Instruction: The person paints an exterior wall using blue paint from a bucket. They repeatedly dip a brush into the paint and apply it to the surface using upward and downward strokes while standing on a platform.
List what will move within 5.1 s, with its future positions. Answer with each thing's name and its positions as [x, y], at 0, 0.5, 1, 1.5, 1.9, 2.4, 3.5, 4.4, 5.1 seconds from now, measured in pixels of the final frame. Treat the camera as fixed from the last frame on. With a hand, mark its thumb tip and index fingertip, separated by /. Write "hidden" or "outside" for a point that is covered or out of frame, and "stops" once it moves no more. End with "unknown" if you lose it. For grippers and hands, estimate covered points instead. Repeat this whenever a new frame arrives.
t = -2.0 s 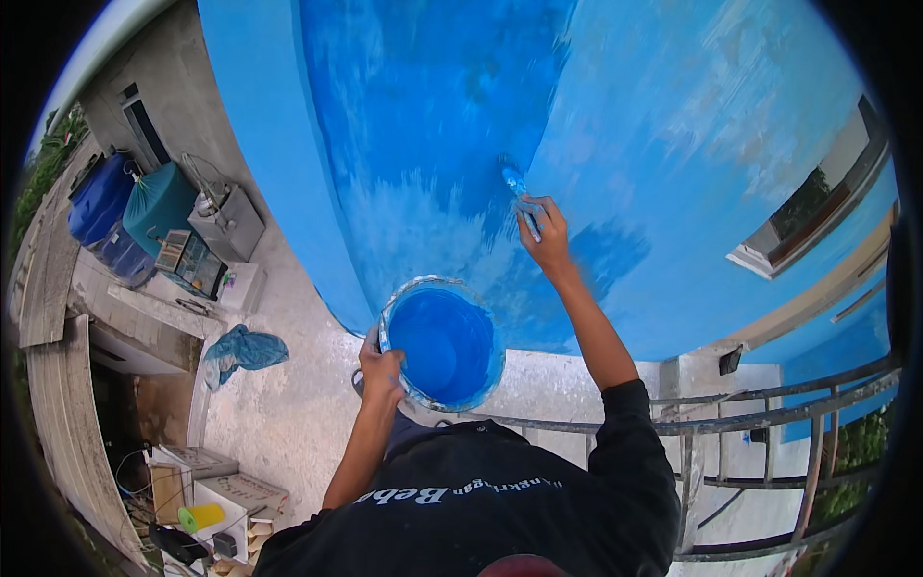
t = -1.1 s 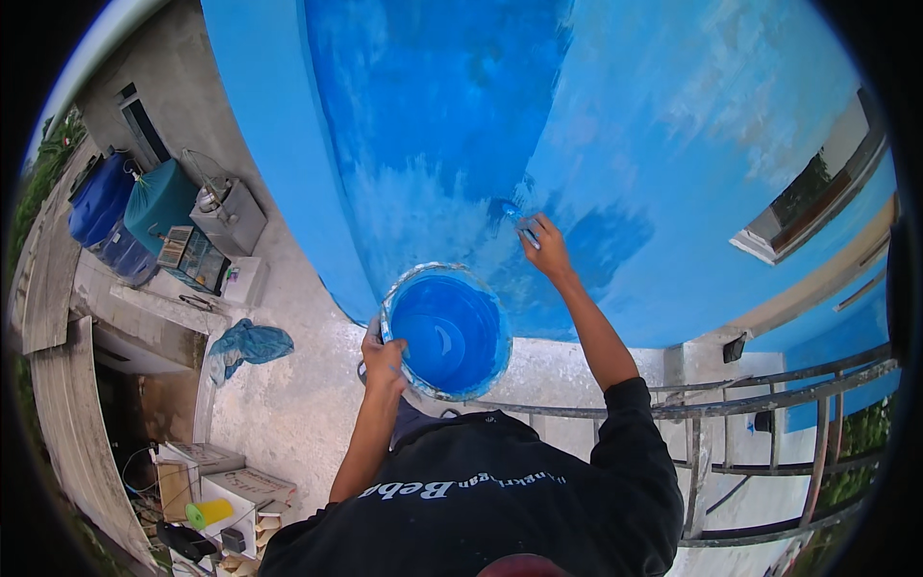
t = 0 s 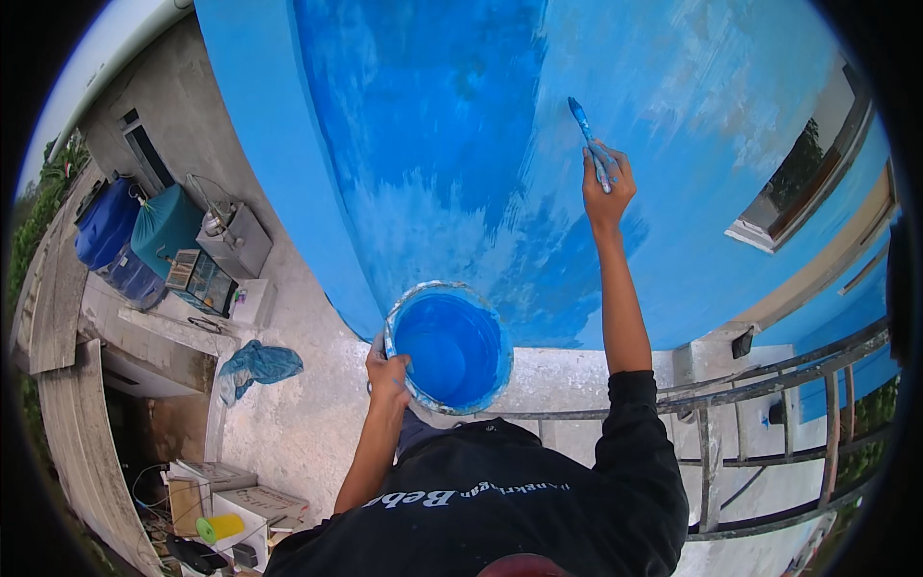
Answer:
blue paint bucket: [448, 348] [446, 342] [455, 355] [471, 361] [478, 360] [478, 365] [470, 351] stops
paint-stained brush: [588, 140] [522, 257] [518, 351] [520, 370] [527, 369] [529, 363] [507, 344] [484, 347] [483, 343]
left hand: [408, 360]/[395, 325] [407, 356]/[393, 320] [416, 359]/[408, 323] [442, 354]/[437, 320] [446, 349]/[442, 319] [436, 343]/[425, 345] [426, 341]/[415, 343] stops
right hand: [586, 154]/[588, 147] [526, 262]/[526, 257] [539, 351]/[534, 350] [545, 350]/[536, 349] [548, 344]/[534, 342] [549, 338]/[535, 337] [508, 339]/[514, 349] [484, 345]/[491, 345] [483, 341]/[488, 341]

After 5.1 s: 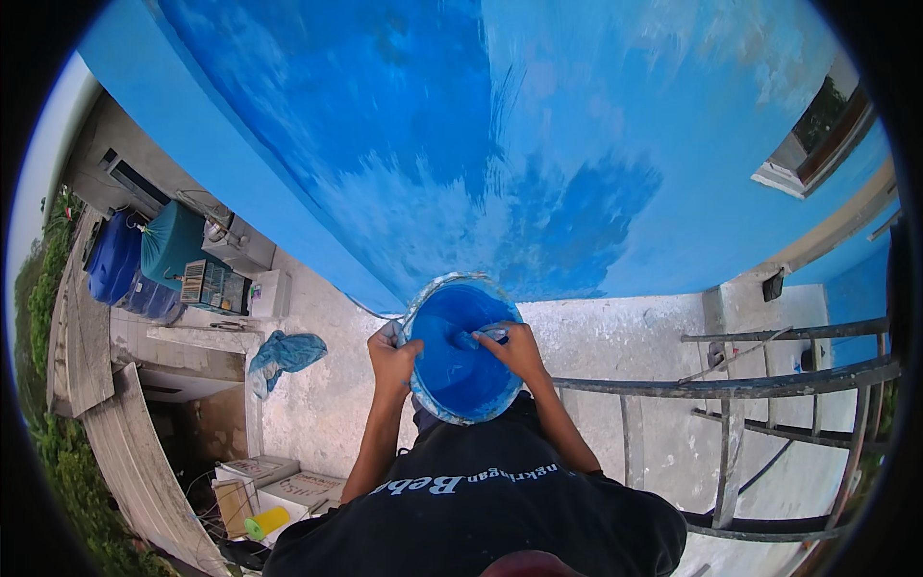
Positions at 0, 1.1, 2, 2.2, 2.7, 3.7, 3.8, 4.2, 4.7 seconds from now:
blue paint bucket: [463, 348] [466, 347] [483, 336] [482, 333] [472, 325] [465, 316] [465, 316] [456, 322] [447, 296]
paint-stained brush: [479, 338] [477, 337] [482, 325] [476, 328] [471, 332] [471, 330] [475, 328] [485, 317] [507, 278]
left hand: [418, 343]/[403, 347] [424, 338]/[408, 343] [434, 327]/[420, 329] [436, 322]/[420, 325] [429, 317]/[414, 321] [425, 314]/[407, 322] [423, 314]/[405, 322] [410, 318]/[392, 327] [398, 292]/[381, 297]
right hand: [478, 337]/[485, 333] [478, 335]/[484, 331] [481, 323]/[486, 320] [475, 329]/[480, 323] [464, 324]/[469, 330] [479, 311]/[475, 323] [488, 309]/[481, 321] [509, 301]/[499, 310] [539, 269]/[524, 275]

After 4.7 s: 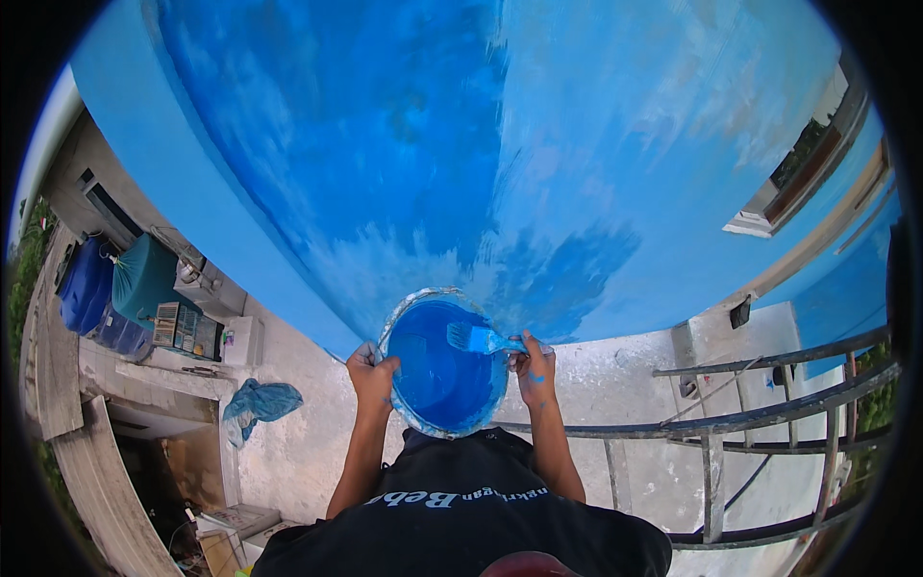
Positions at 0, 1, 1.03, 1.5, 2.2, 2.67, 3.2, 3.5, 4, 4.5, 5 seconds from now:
blue paint bucket: [443, 362] [466, 326] [466, 325] [467, 310] [463, 314] [461, 318] [458, 319] [453, 320] [450, 324] [446, 324] [441, 326]
paint-stained brush: [498, 342] [629, 81] [644, 44] [591, 52] [585, 70] hidden outside outside outside [564, 166] [554, 115]
left hand: [394, 359]/[378, 365] [402, 316]/[388, 314] [402, 312]/[388, 311] [396, 300]/[387, 294] [396, 304]/[378, 305] [397, 308]/[383, 308] [398, 306]/[379, 310] [396, 307]/[378, 310] [396, 309]/[377, 313] [391, 313]/[372, 316] [387, 318]/[369, 323]
right hand: [527, 333]/[513, 338] [670, 101]/[655, 94] [677, 64]/[667, 56] [612, 77]/[609, 58] [614, 91]/[607, 74] unknown

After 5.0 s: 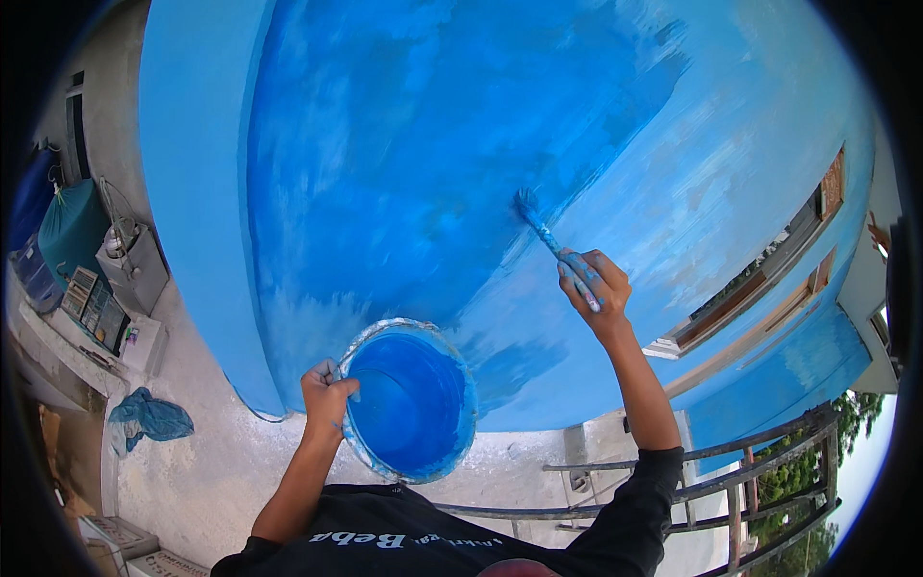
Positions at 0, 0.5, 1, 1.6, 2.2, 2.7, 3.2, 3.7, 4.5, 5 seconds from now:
blue paint bucket: [407, 400] [400, 398] [391, 397] [384, 398] [380, 400] [382, 397] [378, 396] [372, 404] [380, 422] [391, 424]
paint-stained brush: [552, 244] [615, 215] [583, 233] [547, 248] [488, 280] [478, 278] [517, 251] [473, 316] [465, 333] [493, 313]
left hand: [354, 384]/[338, 385] [347, 385]/[330, 387] [337, 388]/[327, 387] [329, 403]/[322, 397] [327, 411]/[319, 412] [325, 406]/[319, 404] [320, 403]/[312, 401] [315, 409]/[306, 403] [323, 425]/[318, 416] [334, 431]/[328, 416]
right hand: [566, 259]/[572, 255] [615, 240]/[623, 240] [585, 254]/[590, 248] [552, 262]/[556, 257] [495, 291]/[498, 282] [480, 292]/[486, 287] [517, 260]/[521, 256] [486, 317]/[477, 322] [483, 336]/[471, 337] [509, 319]/[499, 320]

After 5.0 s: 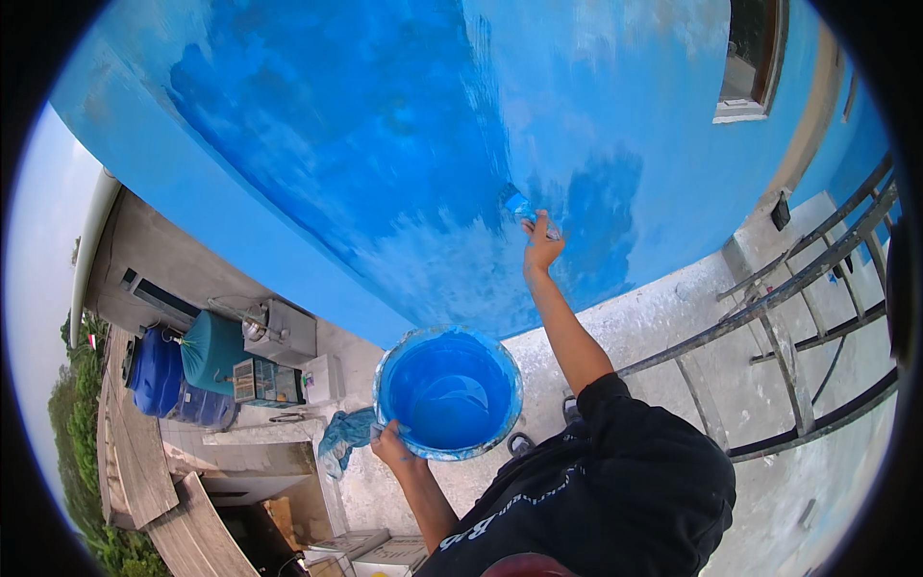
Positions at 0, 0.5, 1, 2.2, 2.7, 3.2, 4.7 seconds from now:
blue paint bucket: [448, 392] [453, 395] [467, 384] [468, 391] [469, 398] [478, 399] [613, 436]
paint-stained brush: [526, 212] [513, 174] [521, 245] [499, 180] [478, 116] [546, 286] [611, 416]
left hand: [398, 423]/[389, 414] [405, 424]/[397, 419] [417, 415]/[410, 415] [416, 417]/[408, 420] [418, 416]/[410, 419] [428, 410]/[421, 404] [564, 440]/[552, 446]
right hand: [545, 213]/[538, 214] [540, 186]/[532, 182] [537, 240]/[534, 243] [519, 185]/[517, 185] [508, 130]/[497, 128] [569, 288]/[561, 289] [609, 420]/[613, 421]

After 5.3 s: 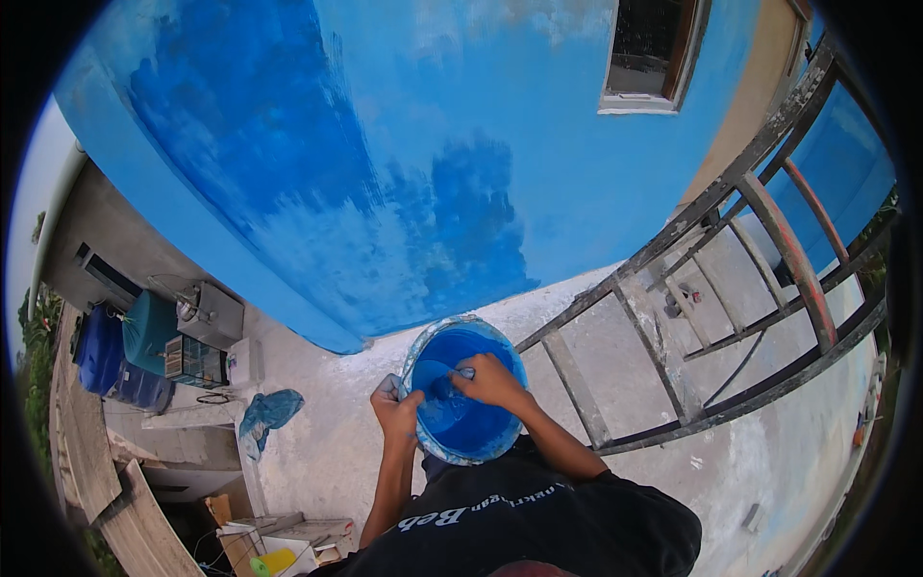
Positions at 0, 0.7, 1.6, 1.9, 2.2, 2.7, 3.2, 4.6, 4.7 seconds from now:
blue paint bucket: [464, 389] [445, 392] [376, 348] [372, 346] [375, 350] [381, 345] [423, 318] [459, 214] [458, 221]
paint-stained brush: [450, 381] [441, 387] [369, 353] [366, 357] [361, 360] [370, 352] [411, 324] [477, 237] [473, 241]
left hand: [417, 394]/[412, 385] [400, 399]/[393, 397] [339, 352]/[327, 355] [339, 347]/[327, 351] [336, 352]/[330, 350] [346, 345]/[335, 346] [384, 316]/[370, 318] [420, 252]/[410, 258] [417, 265]/[408, 267]
right hand: [454, 376]/[459, 380] [437, 385]/[444, 386] [364, 343]/[368, 353] [364, 346]/[366, 356] [358, 350]/[361, 359] [366, 346]/[369, 355] [409, 315]/[411, 327] [471, 225]/[468, 245] [467, 226]/[463, 246]

